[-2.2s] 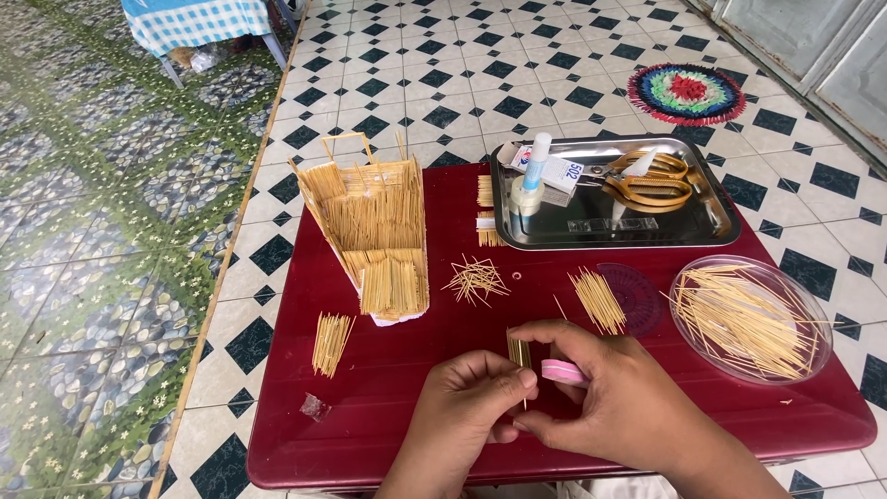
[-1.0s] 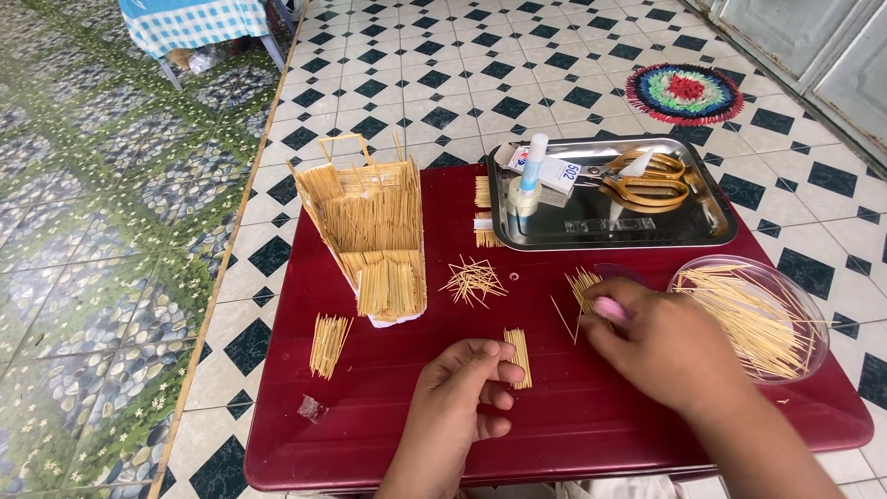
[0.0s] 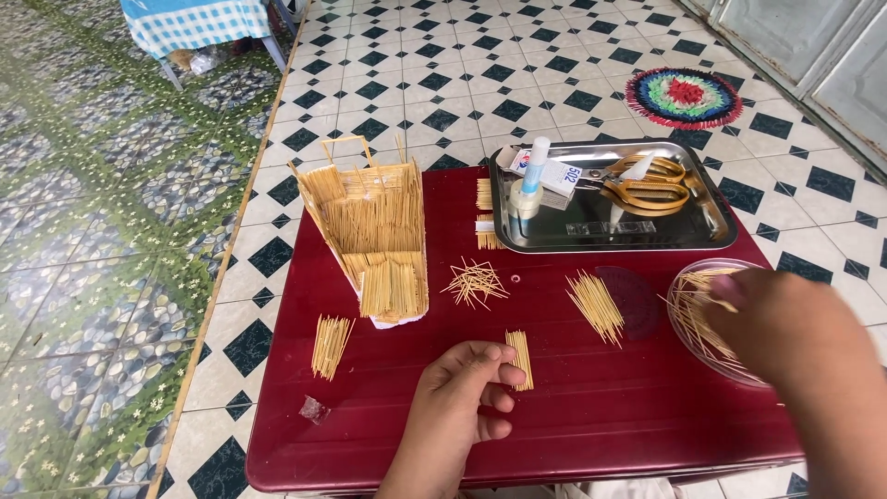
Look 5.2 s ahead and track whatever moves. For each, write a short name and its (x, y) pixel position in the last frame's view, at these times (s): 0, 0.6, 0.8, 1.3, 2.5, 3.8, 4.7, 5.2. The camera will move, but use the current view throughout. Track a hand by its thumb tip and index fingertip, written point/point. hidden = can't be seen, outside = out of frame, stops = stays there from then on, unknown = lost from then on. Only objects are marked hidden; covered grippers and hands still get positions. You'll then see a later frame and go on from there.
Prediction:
pink nail file: (723, 287) (754, 291) (758, 288) (586, 331) (547, 338) (527, 365) (528, 355) (544, 337)
wooden toothpick: hidden hidden hidden (536, 321) (526, 361) (510, 368) (520, 385) (516, 380)
left hand: (495, 348)/(515, 354) (494, 350)/(512, 353) (495, 350)/(513, 352) (521, 364)/(533, 349) (531, 380)/(532, 385) (512, 367)/(511, 382) (520, 383)/(535, 387) (514, 375)/(535, 383)
right hand: (708, 308)/(724, 300) (758, 286)/(762, 323) (747, 292)/(755, 306) (548, 343)/(562, 366) (554, 335)/(563, 365) (540, 365)/(530, 381) (535, 356)/(544, 376) (551, 334)/(555, 357)

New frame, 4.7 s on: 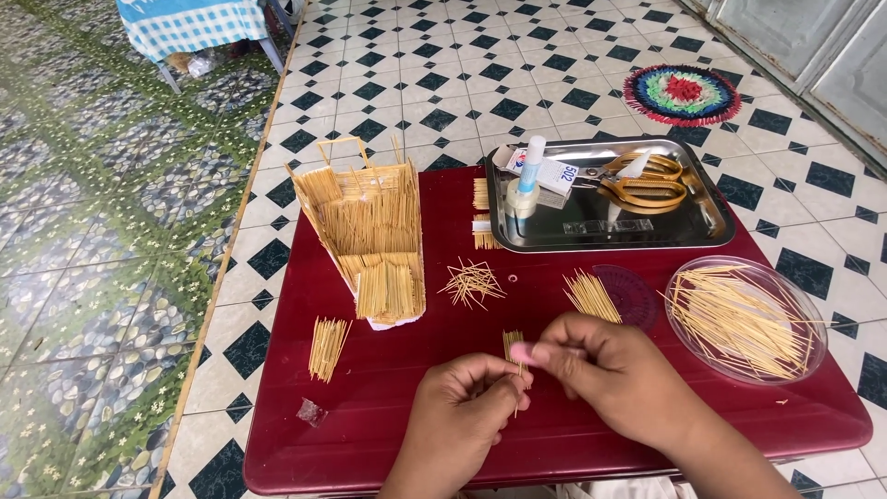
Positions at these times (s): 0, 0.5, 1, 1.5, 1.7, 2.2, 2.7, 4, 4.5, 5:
pink nail file: (527, 353) (542, 336) (570, 344) (559, 375) (558, 375) (557, 378) stops
right hand: (534, 355)/(542, 375) (550, 332)/(554, 356) (557, 367)/(557, 351) (522, 424)/(508, 337) (519, 423)/(508, 339) stops

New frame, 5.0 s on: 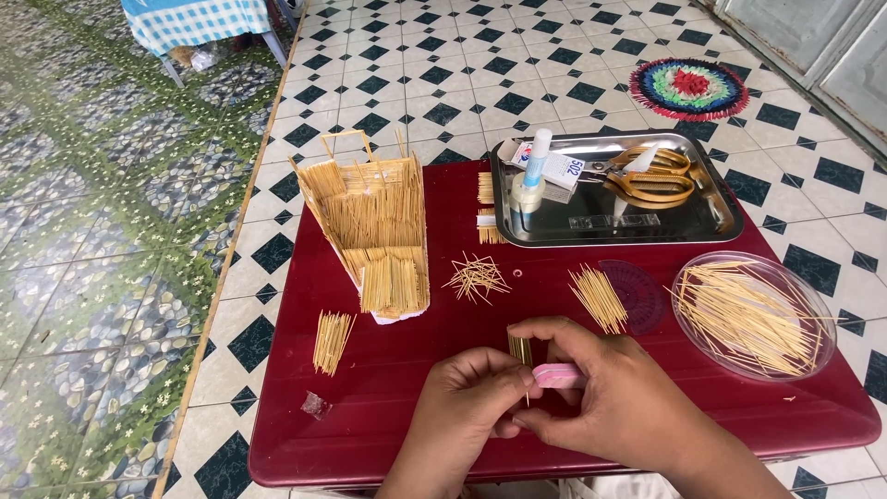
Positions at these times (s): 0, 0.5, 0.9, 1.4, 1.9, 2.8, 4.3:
pink nail file: (556, 376) (570, 358) (581, 344) (773, 274) (751, 281) (756, 306) (771, 279)
wooden toothpick: (525, 374) (495, 356) hidden hidden hidden hidden hidden
left hand: (533, 372)/(536, 380) (503, 361)/(504, 358) (509, 374)/(509, 343) (507, 373)/(512, 339) (504, 371)/(515, 347) stops
right hand: (523, 423)/(507, 338) (531, 399)/(530, 304) (555, 360)/(543, 299) (763, 273)/(785, 306) (732, 273)/(743, 284) (733, 316)/(778, 344) (747, 270)/(766, 288)

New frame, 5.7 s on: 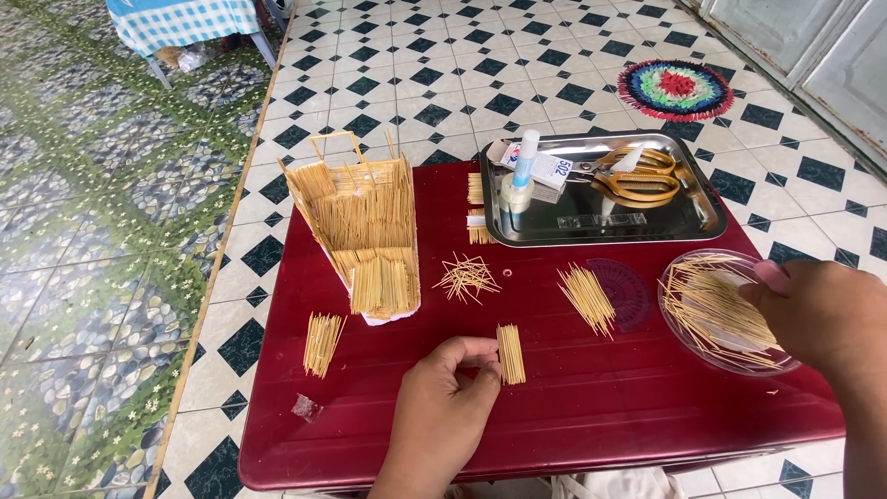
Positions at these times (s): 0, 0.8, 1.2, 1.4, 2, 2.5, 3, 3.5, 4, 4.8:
pink nail file: (772, 276) (563, 350) (530, 350) (529, 363) (535, 337) (542, 317) (520, 361) (548, 338) (552, 321) (583, 321)
wooden toothpick: hidden (496, 346) (512, 358) (521, 370) (516, 371) (514, 365) (505, 357) (521, 373) (517, 373) (511, 365)
left hand: (493, 371)/(506, 349) (496, 343)/(509, 344) (521, 368)/(524, 359) (531, 379)/(530, 377) (520, 373)/(528, 373) (512, 368)/(528, 373) (516, 356)/(513, 369) (526, 376)/(531, 384) (520, 376)/(532, 379) (517, 366)/(527, 369)
right hand: (745, 279)/(788, 318) (562, 335)/(544, 345) (539, 355)/(529, 371) (536, 371)/(534, 393) (539, 343)/(546, 371) (542, 328)/(536, 336) (528, 368)/(529, 391) (541, 346)/(543, 363) (544, 327)/(550, 353) (576, 344)/(569, 334)

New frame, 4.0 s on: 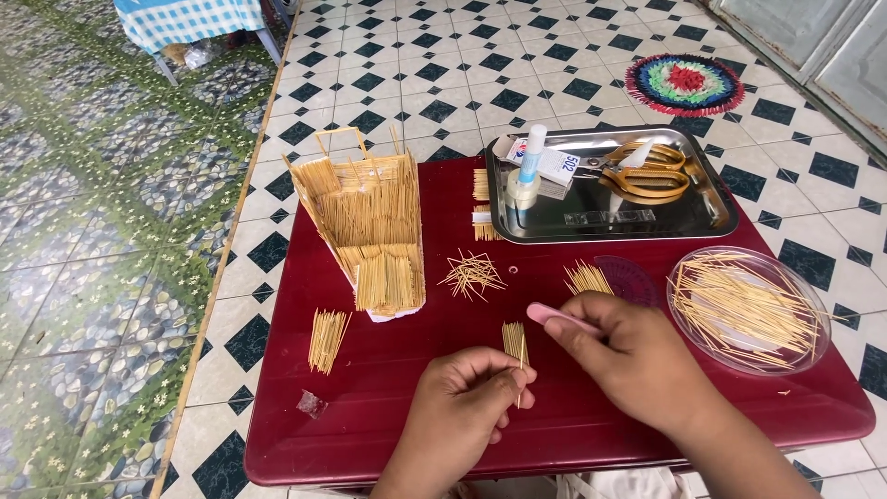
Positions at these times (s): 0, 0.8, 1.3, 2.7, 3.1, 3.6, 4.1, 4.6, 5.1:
pink nail file: (557, 319) (588, 319) (566, 359) (560, 363) stops
right hand: (549, 325)/(555, 351) (582, 343)/(574, 332) (523, 413)/(509, 325) (522, 419)/(510, 338) (524, 417)/(511, 335) stops

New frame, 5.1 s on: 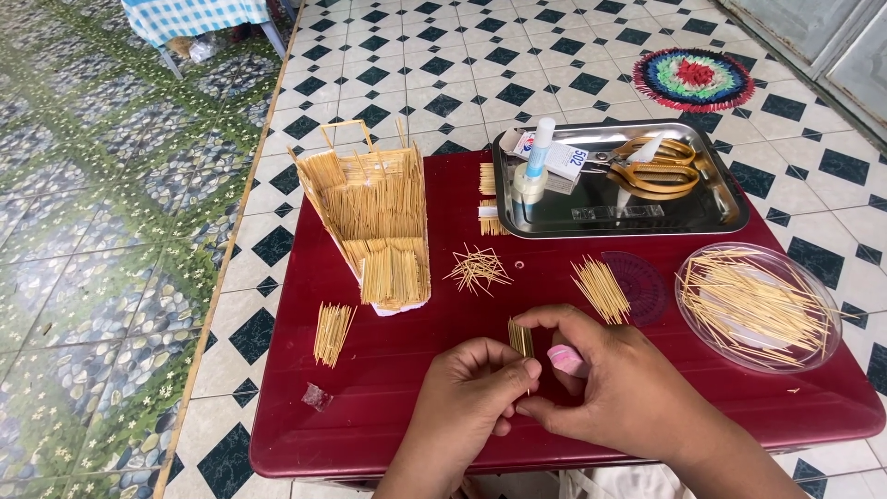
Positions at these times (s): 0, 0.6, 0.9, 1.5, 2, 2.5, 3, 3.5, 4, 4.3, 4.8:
pink nail file: (565, 359) (574, 357) (608, 324) (725, 274) (765, 282) (765, 279) (770, 272) (587, 325) (543, 359) (549, 331) (538, 332)
wooden toothpick: (525, 362) (514, 346) (558, 296) (630, 288) stops
wooden toothpick: hidden hidden hidden hidden hidden hidden hidden (537, 355) (543, 369) (532, 362) (524, 368)
left hand: (538, 364)/(531, 373) (518, 349)/(523, 359) (501, 330)/(512, 333) (495, 329)/(513, 333) (492, 332)/(512, 335) (494, 332)/(512, 335) (494, 334)/(514, 336) (547, 372)/(549, 373) (549, 376)/(545, 376) (535, 368)/(539, 375) (525, 364)/(538, 372)
right hand: (533, 408)/(516, 328) (524, 394)/(524, 328) (575, 321)/(581, 326) (710, 273)/(735, 302) (755, 275)/(778, 314) (756, 276)/(772, 310) (756, 276)/(789, 315) (540, 342)/(536, 344) (554, 362)/(550, 380) (553, 331)/(570, 370) (539, 336)/(549, 365)

